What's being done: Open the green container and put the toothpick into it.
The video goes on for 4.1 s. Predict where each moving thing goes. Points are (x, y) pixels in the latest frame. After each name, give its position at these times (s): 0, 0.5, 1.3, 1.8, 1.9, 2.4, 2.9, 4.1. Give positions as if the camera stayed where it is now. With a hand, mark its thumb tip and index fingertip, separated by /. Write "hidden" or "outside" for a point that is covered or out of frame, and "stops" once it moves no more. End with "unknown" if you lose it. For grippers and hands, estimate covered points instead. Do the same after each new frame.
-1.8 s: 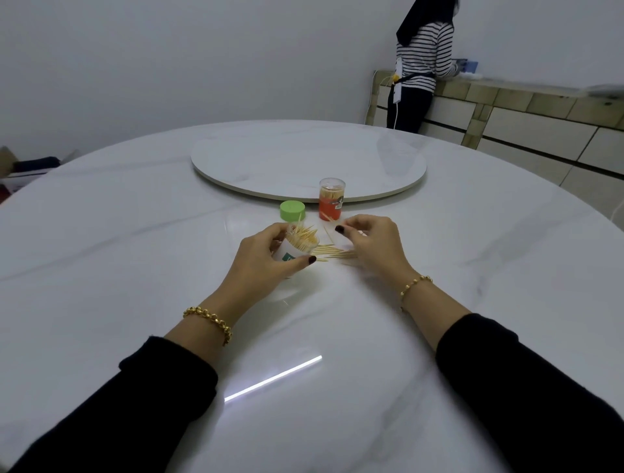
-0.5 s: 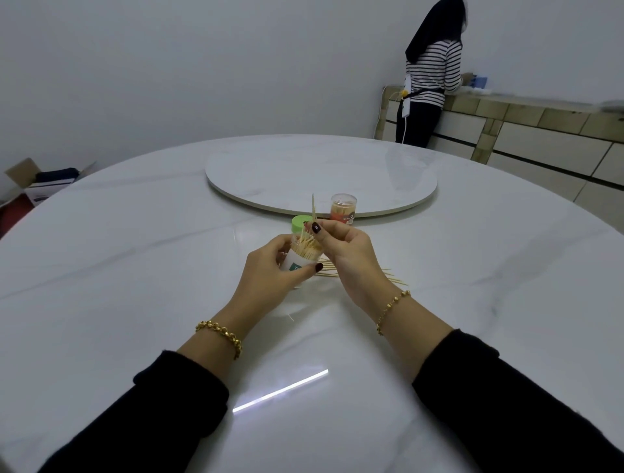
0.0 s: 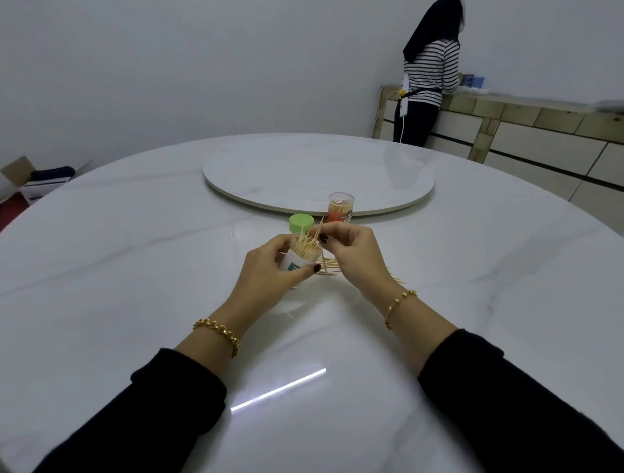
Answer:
clear toothpick container with white and teal label: (300, 255) (300, 257) (302, 256) (301, 253) (300, 253) (298, 252) (296, 252) (253, 240)
left hand: (317, 265)/(307, 239) (316, 264)/(307, 241) (320, 264)/(308, 239) (319, 261)/(308, 237) (318, 260)/(305, 236) (318, 257)/(303, 232) (315, 258)/(305, 234) (273, 244)/(256, 225)
right hand: (325, 239)/(309, 233) (322, 251)/(309, 240) (337, 229)/(331, 179) (331, 235)/(320, 192) (335, 234)/(320, 196) (339, 236)/(325, 217) (321, 238)/(313, 205) (318, 253)/(309, 233)

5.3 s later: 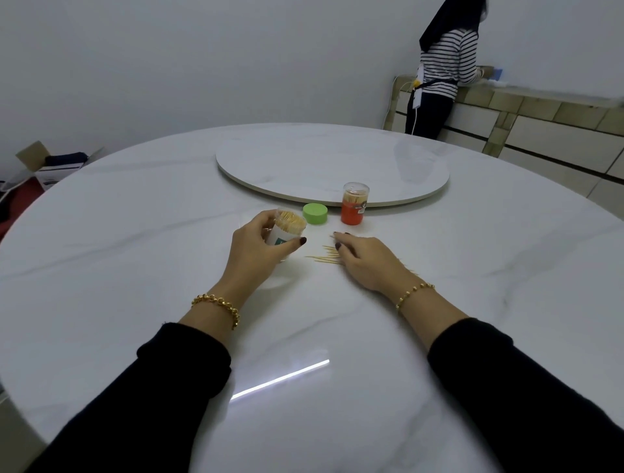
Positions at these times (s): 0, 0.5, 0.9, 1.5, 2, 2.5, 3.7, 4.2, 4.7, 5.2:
clear toothpick container with white and teal label: (285, 230) (293, 231) (298, 234) (301, 235) (304, 236) (308, 238) (309, 239) (308, 236) (303, 244) (302, 234)
small bunch of toothpicks: hidden (342, 258) (342, 258) (339, 260) (346, 230) (353, 204) (326, 220) (324, 218) hidden hidden
left hand: (305, 236)/(288, 215) (312, 239)/(296, 216) (316, 242)/(300, 218) (319, 243)/(303, 219) (321, 245)/(309, 221) (326, 249)/(315, 222) (326, 250)/(318, 225) (329, 244)/(316, 219) (314, 249)/(319, 224) (321, 242)/(309, 217)
right hand: (341, 244)/(333, 240) (396, 244)/(389, 246) (343, 252)/(337, 256) (348, 257)/(342, 251) (353, 232)/(351, 231) (365, 197)/(360, 197) (327, 227)/(304, 200) (335, 219)/(332, 190) (312, 235)/(305, 202) (331, 223)/(308, 211)

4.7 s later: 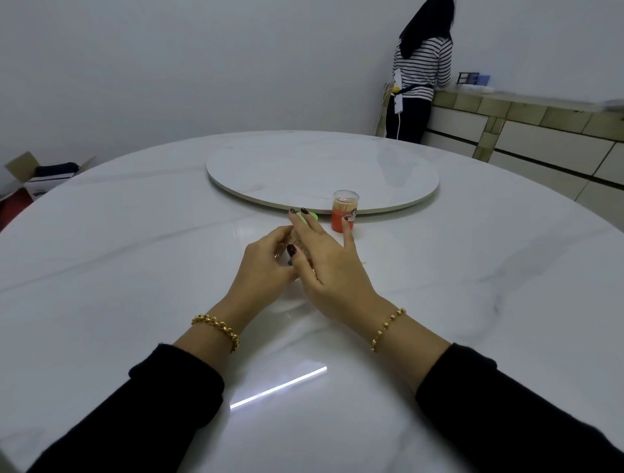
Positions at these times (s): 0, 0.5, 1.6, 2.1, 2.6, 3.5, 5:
clear toothpick container with white and teal label: (292, 254) (289, 244) (285, 244) (296, 250) (305, 256) (306, 262) (300, 252)
small bunch of toothpicks: hidden hidden (317, 274) (337, 245) (314, 243) hidden hidden
small bunch of toothpicks: hidden hidden hidden (336, 267) (336, 267) hidden (345, 240)
left hand: (302, 258)/(307, 233) (309, 251)/(297, 227) (305, 251)/(289, 229) (315, 259)/(302, 234) (323, 265)/(313, 237) (323, 272)/(322, 247) (318, 261)/(306, 236)
right hand: (299, 245)/(292, 211) (318, 233)/(295, 221) (330, 266)/(327, 268) (351, 241)/(346, 243) (339, 245)/(320, 234) (317, 243)/(309, 203) (356, 239)/(358, 244)

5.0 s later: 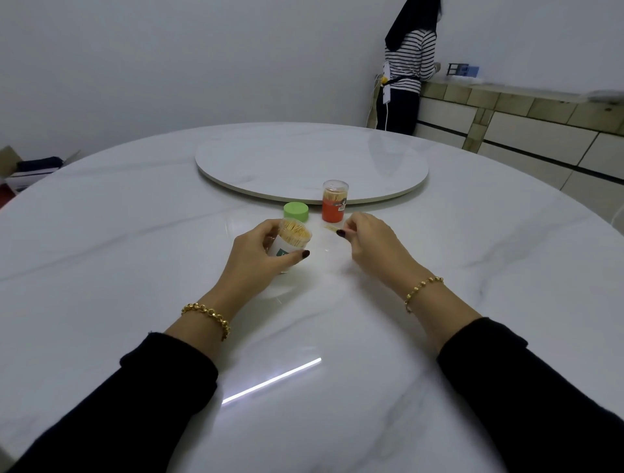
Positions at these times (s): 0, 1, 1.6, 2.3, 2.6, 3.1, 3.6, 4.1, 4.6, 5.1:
clear toothpick container with white and teal label: (290, 241) (308, 250) (298, 243) (289, 240) (287, 236) (266, 225) (257, 213) (272, 220) (335, 228) (347, 230)
green lid: (295, 211) (295, 211) (295, 211) (295, 211) (295, 211) (295, 211) (288, 207) (303, 193) (356, 191) (368, 198)
small bunch of toothpicks: (334, 229) (314, 234) hidden hidden hidden hidden hidden hidden hidden hidden
left hand: (308, 249)/(296, 225) (324, 262)/(314, 232) (315, 254)/(309, 227) (310, 246)/(297, 221) (308, 244)/(295, 219) (283, 228)/(266, 210) (273, 217)/(259, 201) (285, 238)/(279, 209) (351, 250)/(345, 227) (365, 255)/(361, 238)
right hand: (346, 227)/(347, 233) (323, 229)/(318, 230) (312, 228)/(306, 200) (317, 229)/(289, 224) (324, 225)/(297, 219) (311, 227)/(312, 213) (280, 214)/(296, 202) (305, 208)/(310, 185) (361, 210)/(351, 178) (372, 212)/(352, 184)

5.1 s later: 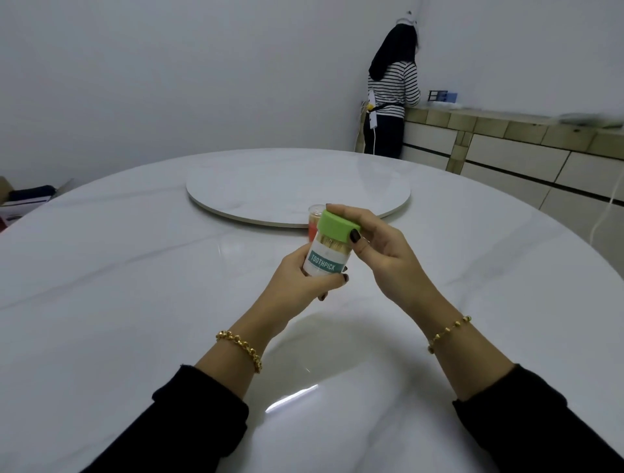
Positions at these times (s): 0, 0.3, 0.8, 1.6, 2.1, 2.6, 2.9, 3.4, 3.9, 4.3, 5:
clear toothpick container with white and teal label: (328, 254) (324, 256) (320, 257) (315, 262) (310, 259) (295, 250) (300, 250) (299, 250) (300, 256) (305, 243) (280, 242)
green lid: (338, 226) (333, 232) (329, 236) (321, 248) (310, 239) (295, 224) (298, 226) (298, 225) (300, 230) (313, 212) (284, 216)
left hand: (345, 277)/(341, 261) (342, 282)/(340, 264) (338, 279)/(334, 262) (334, 282)/(326, 260) (327, 276)/(320, 255) (315, 275)/(320, 254) (323, 270)/(314, 255) (322, 273)/(319, 256) (325, 275)/(317, 259) (332, 266)/(328, 253) (300, 238)/(285, 231)
right hand: (348, 237)/(330, 211) (343, 240)/(325, 216) (334, 242)/(328, 222) (320, 225)/(329, 237) (301, 215)/(324, 235) (318, 232)/(289, 200) (296, 226)/(301, 219) (322, 232)/(291, 201) (281, 224)/(303, 224) (298, 206)/(318, 216) (330, 214)/(334, 226)

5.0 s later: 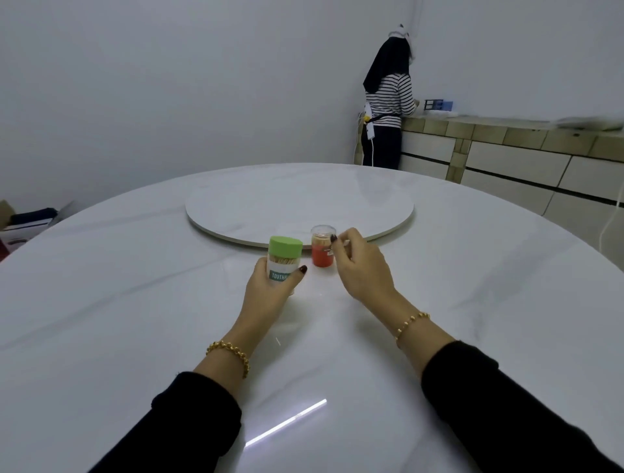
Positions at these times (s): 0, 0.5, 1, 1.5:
clear toothpick container with white and teal label: (283, 269) (288, 260) (293, 268) (300, 285)
green lid: (286, 247) (292, 240) (293, 249) (301, 264)
clear toothpick container with red label: (323, 246) (323, 242) (332, 257) (338, 280)
left hand: (304, 264)/(287, 257) (301, 260)/(292, 248) (307, 286)/(288, 254) (319, 307)/(301, 272)
right hand: (333, 238)/(338, 249) (311, 258)/(330, 243) (318, 276)/(332, 260) (322, 304)/(336, 281)

